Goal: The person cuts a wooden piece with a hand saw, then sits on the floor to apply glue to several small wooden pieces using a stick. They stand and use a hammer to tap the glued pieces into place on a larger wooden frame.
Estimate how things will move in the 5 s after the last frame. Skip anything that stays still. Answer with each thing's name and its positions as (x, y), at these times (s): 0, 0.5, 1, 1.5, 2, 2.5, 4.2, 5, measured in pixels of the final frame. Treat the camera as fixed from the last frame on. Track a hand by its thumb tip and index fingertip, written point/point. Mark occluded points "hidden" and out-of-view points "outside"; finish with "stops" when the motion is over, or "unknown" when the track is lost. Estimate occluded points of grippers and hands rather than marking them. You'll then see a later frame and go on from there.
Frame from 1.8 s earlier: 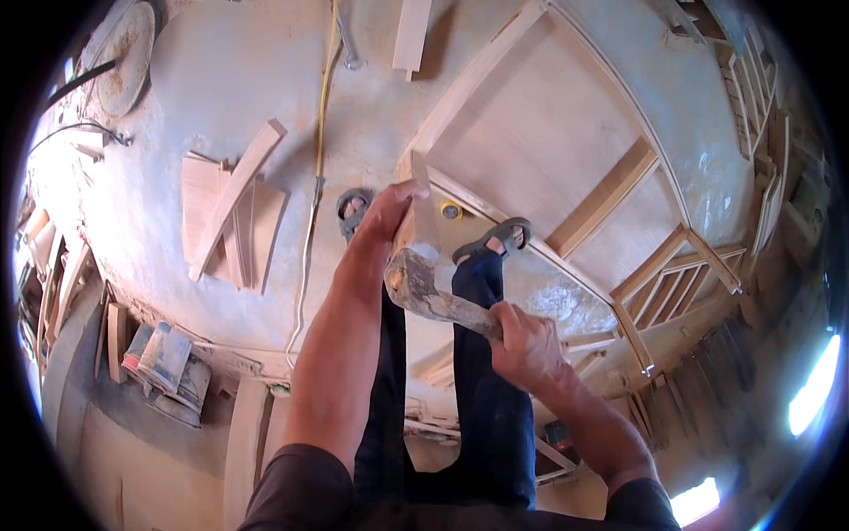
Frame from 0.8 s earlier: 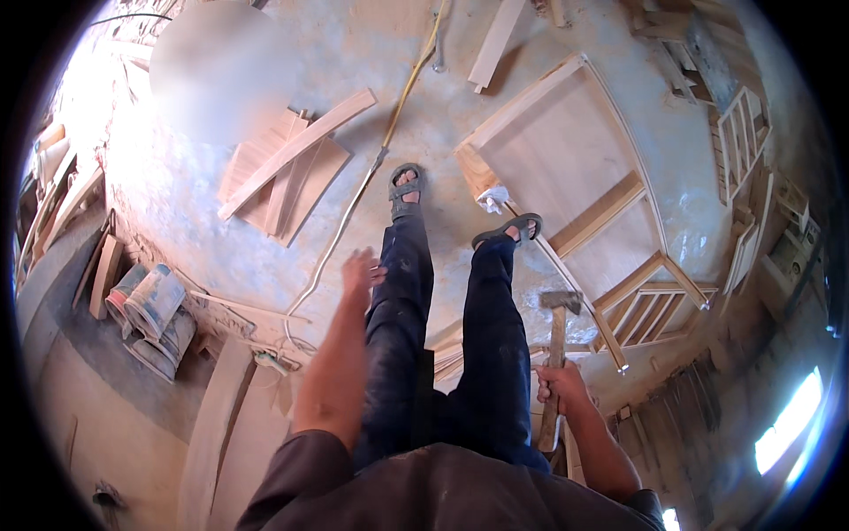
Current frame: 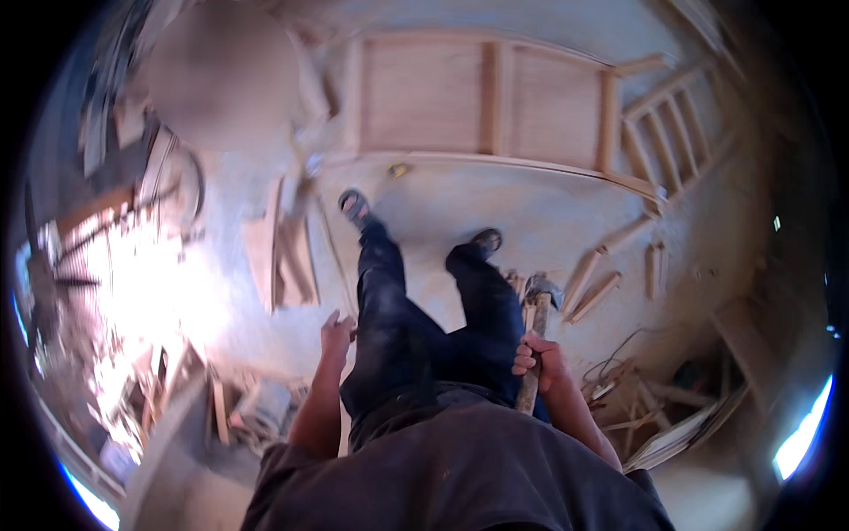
hammer with wooden handle: (535, 339) (614, 356) (668, 360) (661, 340) (646, 331) (655, 330) outside (452, 37)
grooved wooden rail with tenon ends: (626, 235) (626, 235) (626, 235) (626, 235) (626, 220) (677, 261) outside (347, 63)
left hand: (350, 319)/(337, 313) (418, 282)/(396, 265) (609, 221)/(588, 201) (623, 239)/(611, 225) (610, 239)/(605, 225) (668, 287)/(664, 274) (360, 7)/(370, 26) (356, 70)/(342, 80)
right hand: (529, 333)/(534, 342) (614, 340)/(615, 346) (670, 347)/(671, 352) (659, 335)/(660, 339) (644, 330)/(644, 332) (651, 326)/(653, 328) outside (440, 42)/(446, 42)

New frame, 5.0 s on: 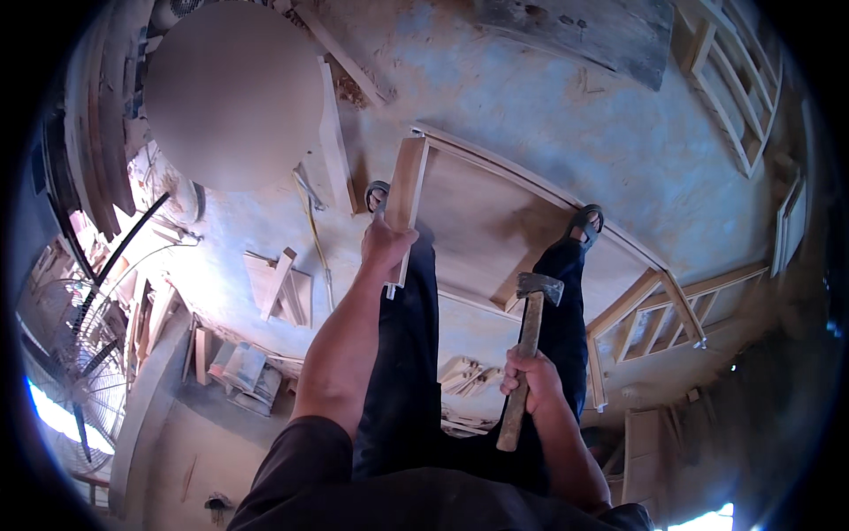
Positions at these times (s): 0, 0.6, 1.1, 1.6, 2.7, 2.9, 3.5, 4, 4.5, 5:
hammer with wooden handle: (527, 352) (519, 340) (504, 339) (470, 303) (429, 257) (449, 259) (428, 215) (438, 264) (429, 252) (434, 242)
grooved wooden rail with tenon ends: (402, 212) (399, 213) (394, 205) (389, 178) (398, 168) (384, 177) (389, 172) (398, 164) (396, 155) (394, 164)
left hand: (411, 232)/(389, 217) (402, 206)/(406, 211) (397, 201)/(402, 213) (396, 161)/(400, 178) (404, 154)/(408, 168) (389, 158)/(396, 170) (405, 148)/(402, 164) (401, 150)/(407, 160) (399, 173)/(406, 147) (381, 157)/(402, 158)
right hand: (511, 356)/(516, 356) (500, 344)/(508, 347) (484, 345)/(493, 347) (471, 336)/(481, 329) (462, 276)/(459, 264) (445, 293)/(457, 293) (410, 206)/(416, 215) (463, 279)/(464, 266) (460, 271)/(459, 259) (468, 263)/(465, 246)

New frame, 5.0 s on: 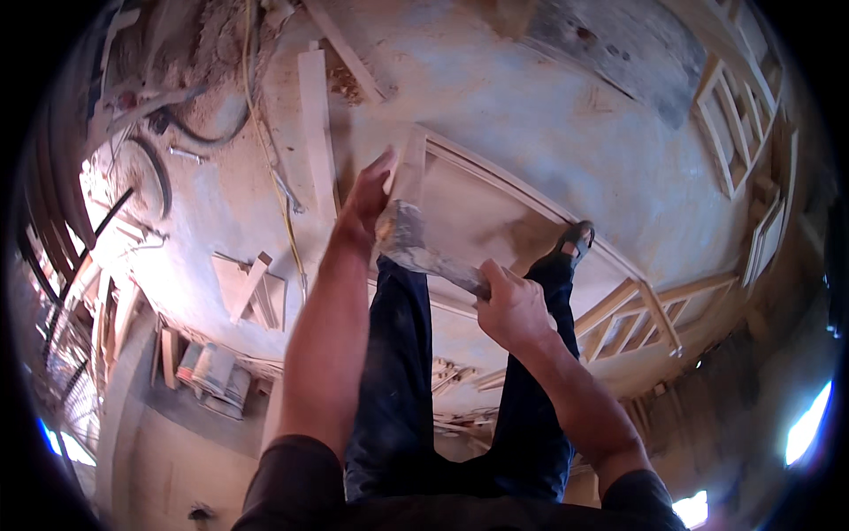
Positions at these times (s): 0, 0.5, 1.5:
hammer with wooden handle: (451, 271) (462, 255) (551, 342)
left hand: (391, 170)/(412, 171) (407, 173)/(425, 181) (356, 207)/(390, 208)
right hand: (486, 294)/(485, 278) (496, 285)/(497, 271) (531, 354)/(537, 360)

